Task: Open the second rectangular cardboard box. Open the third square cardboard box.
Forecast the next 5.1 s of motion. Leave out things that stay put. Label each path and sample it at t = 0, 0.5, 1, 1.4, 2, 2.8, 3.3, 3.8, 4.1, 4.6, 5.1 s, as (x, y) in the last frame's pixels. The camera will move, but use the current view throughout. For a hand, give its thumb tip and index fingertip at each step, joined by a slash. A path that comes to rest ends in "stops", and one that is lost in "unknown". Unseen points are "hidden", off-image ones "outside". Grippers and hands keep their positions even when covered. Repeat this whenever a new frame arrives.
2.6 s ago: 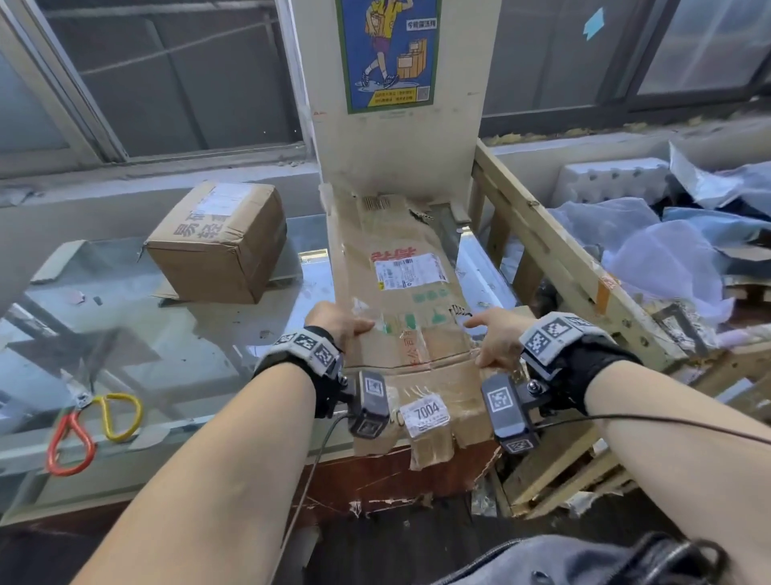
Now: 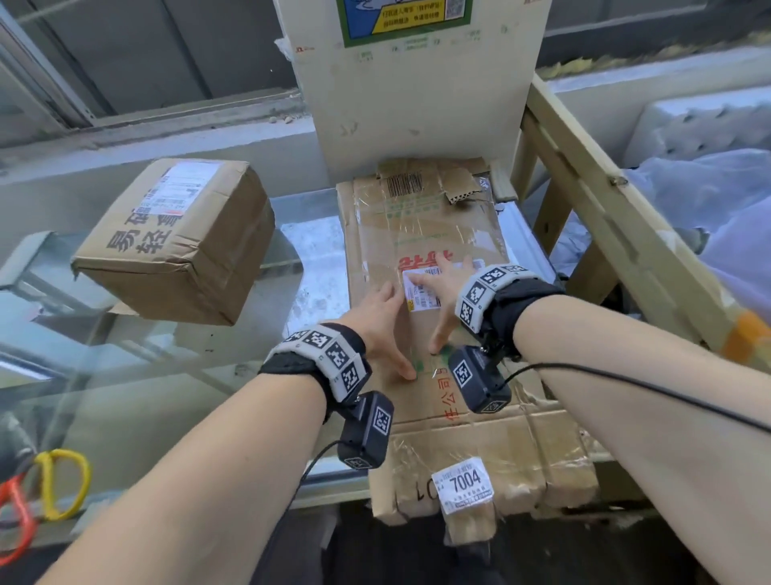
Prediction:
flattened cardboard box with 7004 label: (448, 356) (435, 347) (489, 484) stops
square cardboard box with black Chinese print: (178, 239) (178, 239) (178, 239) (178, 239) (175, 246) (207, 239) (298, 213) (392, 287) (389, 293) (383, 289) (400, 270)
left hand: (413, 376)/(402, 286) (413, 391)/(395, 289) (316, 280)/(340, 282) (269, 285)/(265, 262) (65, 246)/(60, 265) (119, 227)/(140, 228) (162, 133)/(209, 167) (325, 156)/(330, 211) (350, 179)/(255, 176) (370, 156)/(344, 129) (345, 128)/(323, 140)
right hand: (426, 342)/(420, 275) (430, 351)/(405, 295) (424, 270)/(414, 251) (335, 302)/(329, 245) (206, 299)/(168, 241) (256, 261)/(249, 201) (368, 178)/(356, 116) (396, 229)/(403, 157) (391, 282)/(411, 170) (402, 233)/(432, 154) (460, 173)/(439, 171)

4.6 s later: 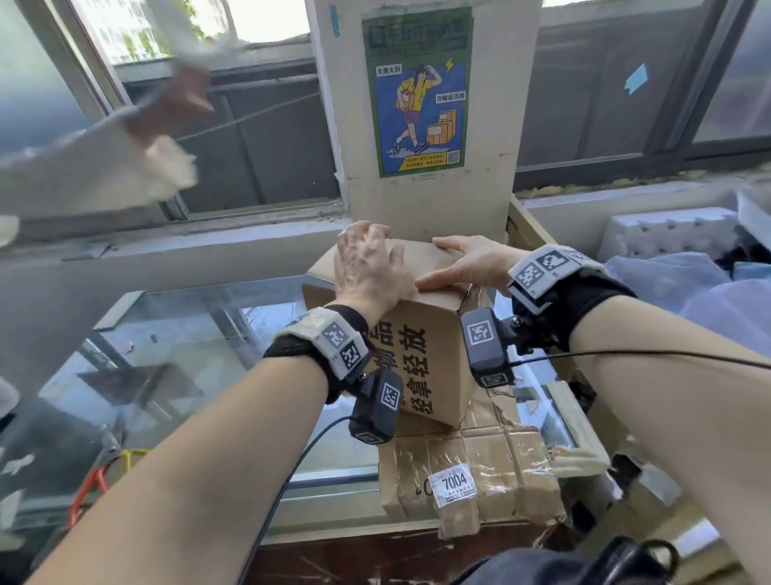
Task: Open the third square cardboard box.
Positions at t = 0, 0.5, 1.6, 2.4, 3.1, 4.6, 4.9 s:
square cardboard box with black Chinese print: (400, 328) (412, 316) (414, 318) (408, 319) (404, 322) (414, 328) (411, 332)
left hand: (397, 241)/(383, 227) (385, 226)/(371, 232) (437, 302)/(421, 251) (473, 291)/(444, 240) (466, 319)/(438, 249) (491, 313)/(459, 253) (486, 318)/(455, 252)
right hand: (414, 280)/(433, 241) (448, 251)/(436, 250) (453, 278)/(456, 261) (475, 288)/(476, 278) (472, 275)/(478, 269) (467, 269)/(468, 257) (466, 273)/(459, 264)

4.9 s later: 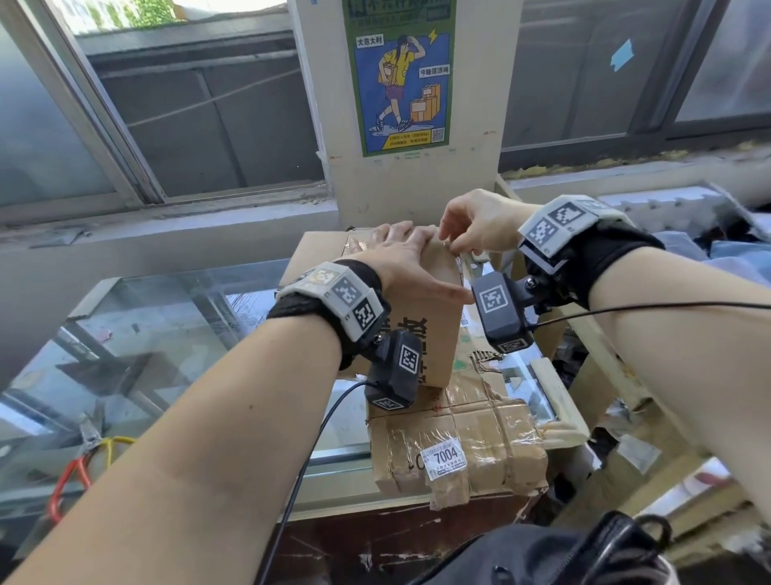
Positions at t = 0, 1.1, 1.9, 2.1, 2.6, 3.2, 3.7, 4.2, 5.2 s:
left hand: (469, 294)/(438, 229) (458, 269)/(434, 229) (470, 272)/(442, 233) (471, 271)/(441, 231) (470, 272)/(443, 231) (474, 269)/(443, 227) (470, 269)/(440, 228) (467, 273)/(439, 230) (472, 299)/(446, 230)
right hand: (450, 250)/(442, 242) (449, 254)/(456, 248) (461, 237)/(447, 236) (457, 233)/(450, 235) (457, 254)/(458, 249) (454, 242)/(459, 240) (464, 247)/(459, 245) (456, 252)/(452, 242) (456, 260)/(451, 251)

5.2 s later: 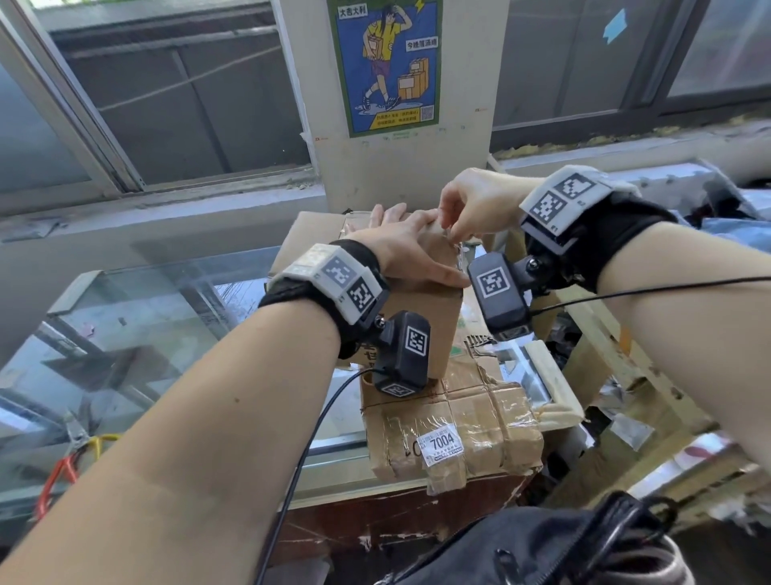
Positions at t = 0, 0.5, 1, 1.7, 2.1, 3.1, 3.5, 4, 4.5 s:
square cardboard box with black Chinese print: (394, 297) (401, 296) (399, 299) (396, 299) (395, 299) (400, 282) (400, 288) (411, 290) (405, 289)
left hand: (466, 283)/(437, 212) (481, 278)/(444, 208) (468, 282)/(442, 210) (472, 282)/(433, 207) (464, 280)/(438, 208) (470, 274)/(441, 198) (463, 289)/(431, 198) (471, 296)/(440, 204) (463, 303)/(440, 204)
right hand: (448, 243)/(443, 234) (461, 218)/(457, 217) (449, 241)/(445, 231) (449, 228)/(441, 225) (448, 245)/(445, 231) (460, 202)/(445, 200) (462, 202)/(449, 201) (468, 224)/(460, 217) (461, 225)/(454, 218)

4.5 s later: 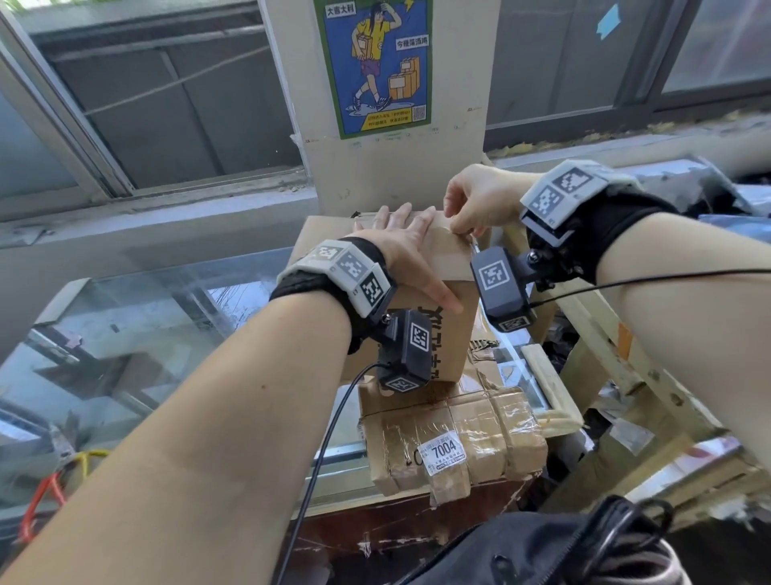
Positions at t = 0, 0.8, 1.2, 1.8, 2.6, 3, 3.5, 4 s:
left hand: (457, 311)/(432, 208) (467, 256)/(432, 214) (468, 262)/(437, 215) (476, 253)/(441, 210) (468, 266)/(435, 216) (474, 261)/(439, 213) stops
right hand: (454, 230)/(446, 223) (455, 226)/(460, 228) (454, 230)/(455, 237) (455, 225)/(439, 214) (447, 242)/(443, 217) (446, 239)/(443, 225) (445, 235)/(438, 213) (443, 235)/(437, 215)

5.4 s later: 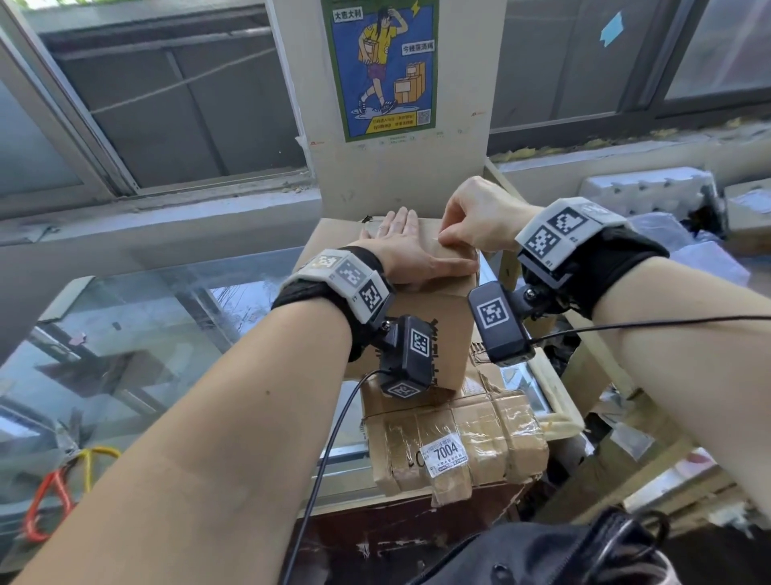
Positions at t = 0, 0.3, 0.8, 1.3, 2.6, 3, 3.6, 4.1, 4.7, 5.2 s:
left hand: (472, 266)/(409, 213) (472, 264)/(411, 214) (468, 259)/(414, 210) (467, 256)/(411, 210) (466, 279)/(410, 211) (425, 233)/(420, 228) (409, 223)/(413, 208) (406, 223)/(411, 206) stops
right hand: (438, 235)/(442, 239) (446, 232)/(444, 233) (451, 228)/(447, 237) (440, 224)/(440, 230) (440, 238)/(444, 241) (438, 228)/(432, 216) (437, 239)/(443, 244) (438, 236)/(443, 238) (444, 235)/(440, 226) (443, 230)/(440, 238)

